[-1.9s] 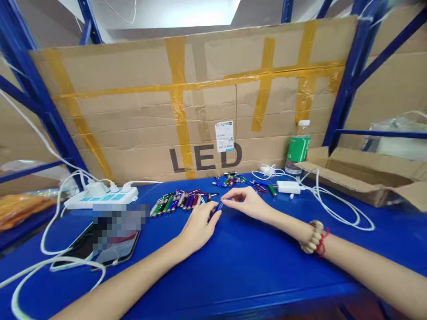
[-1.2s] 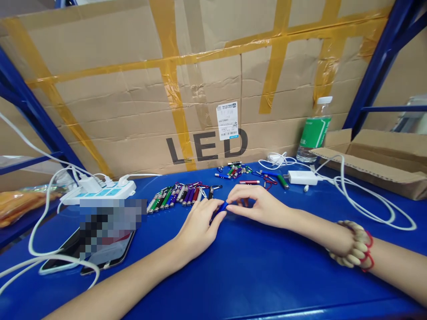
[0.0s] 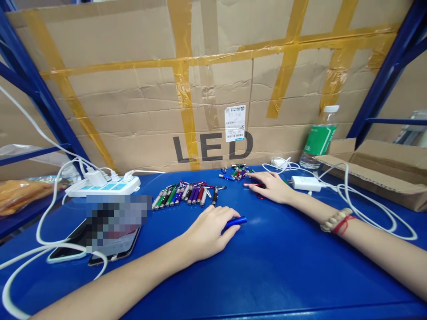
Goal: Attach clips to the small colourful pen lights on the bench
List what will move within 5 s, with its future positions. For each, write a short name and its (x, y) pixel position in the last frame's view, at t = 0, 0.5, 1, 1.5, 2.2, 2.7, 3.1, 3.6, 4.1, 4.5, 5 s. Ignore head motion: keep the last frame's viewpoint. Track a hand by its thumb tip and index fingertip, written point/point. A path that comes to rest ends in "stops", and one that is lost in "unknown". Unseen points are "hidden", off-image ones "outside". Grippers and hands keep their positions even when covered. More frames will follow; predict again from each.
blue pen light: (236, 221) (236, 221) (236, 222) (236, 222) (233, 218) (233, 219) (232, 216) (228, 207) stops
left hand: (240, 226)/(242, 222) (240, 226)/(243, 222) (240, 226)/(242, 221) (240, 226)/(242, 222) (239, 222)/(240, 216) (238, 223)/(240, 217) (238, 220)/(238, 212) (230, 210)/(232, 206) stops
right hand: (249, 186)/(246, 176) (251, 186)/(246, 184) (253, 185)/(248, 184) (253, 186)/(248, 186) (253, 185)/(248, 182) (252, 187)/(249, 182) (252, 181)/(251, 177) (236, 197)/(231, 188) (238, 198)/(232, 189) (235, 200)/(232, 190) (235, 205)/(229, 194)

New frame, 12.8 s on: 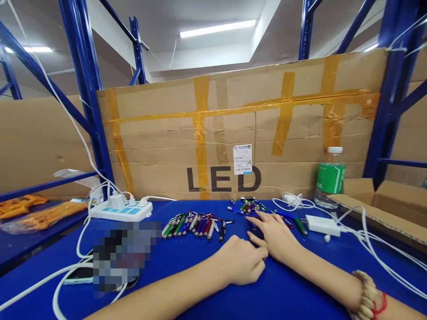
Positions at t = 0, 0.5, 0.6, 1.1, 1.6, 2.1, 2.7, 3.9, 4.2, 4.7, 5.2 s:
blue pen light: (253, 226) (255, 226) (255, 223) (239, 238) (234, 245) (238, 249) (238, 250) (235, 246) (233, 244) (233, 242) (231, 235)
left hand: (260, 263)/(257, 262) (252, 261)/(247, 261) (245, 263)/(242, 265) (235, 245)/(236, 223) (244, 241)/(238, 252) (248, 246)/(238, 258) (247, 245)/(239, 257) (240, 242)/(231, 260) (238, 242)/(234, 250) (240, 242)/(238, 241) (237, 239)/(233, 238)
right hand: (251, 230)/(247, 219) (253, 226)/(252, 221) (254, 226)/(252, 221) (243, 241)/(236, 234) (252, 226)/(249, 219) (257, 220)/(254, 207) (267, 218)/(261, 210) (262, 219)/(263, 223) (263, 221)/(264, 226) (259, 218)/(260, 222) (244, 247)/(239, 242)

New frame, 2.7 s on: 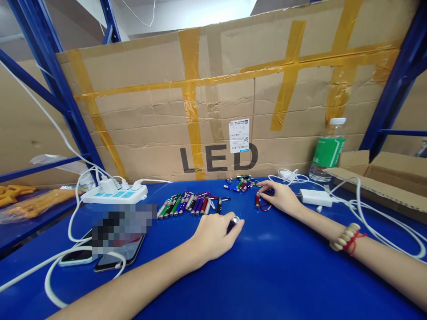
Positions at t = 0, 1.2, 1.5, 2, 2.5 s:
blue pen light: (233, 224) (230, 221) (229, 220) (229, 218) (227, 212)
left hand: (242, 219)/(234, 230) (236, 217)/(226, 234) (233, 218)/(230, 225) (235, 217)/(234, 217) (232, 214)/(229, 214)
right hand: (262, 193)/(256, 187) (257, 195)/(257, 198) (258, 196)/(258, 201) (254, 194)/(255, 197) (240, 222)/(234, 218)

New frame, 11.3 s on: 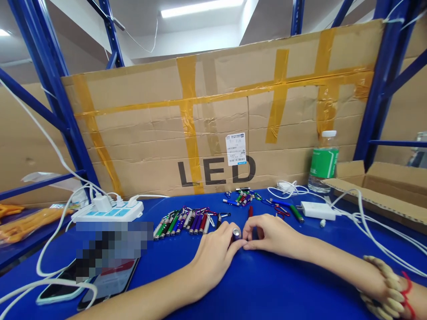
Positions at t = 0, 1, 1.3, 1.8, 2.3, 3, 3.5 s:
blue pen light: (235, 235) (236, 233) (264, 268) (260, 273) (257, 278) (255, 276) (254, 275)
small silver button battery: (244, 243) (244, 219) hidden hidden hidden hidden hidden
left hand: (243, 241)/(240, 241) (241, 239)/(237, 235) (262, 269)/(266, 252) (253, 266)/(264, 256) (256, 282)/(271, 278) (255, 274)/(264, 270) (255, 278)/(269, 276)
right hand: (245, 246)/(246, 243) (248, 220)/(246, 223) (262, 205)/(258, 202) (262, 213)/(259, 201) (261, 216)/(255, 210) (269, 197)/(263, 196) (286, 185)/(280, 184)

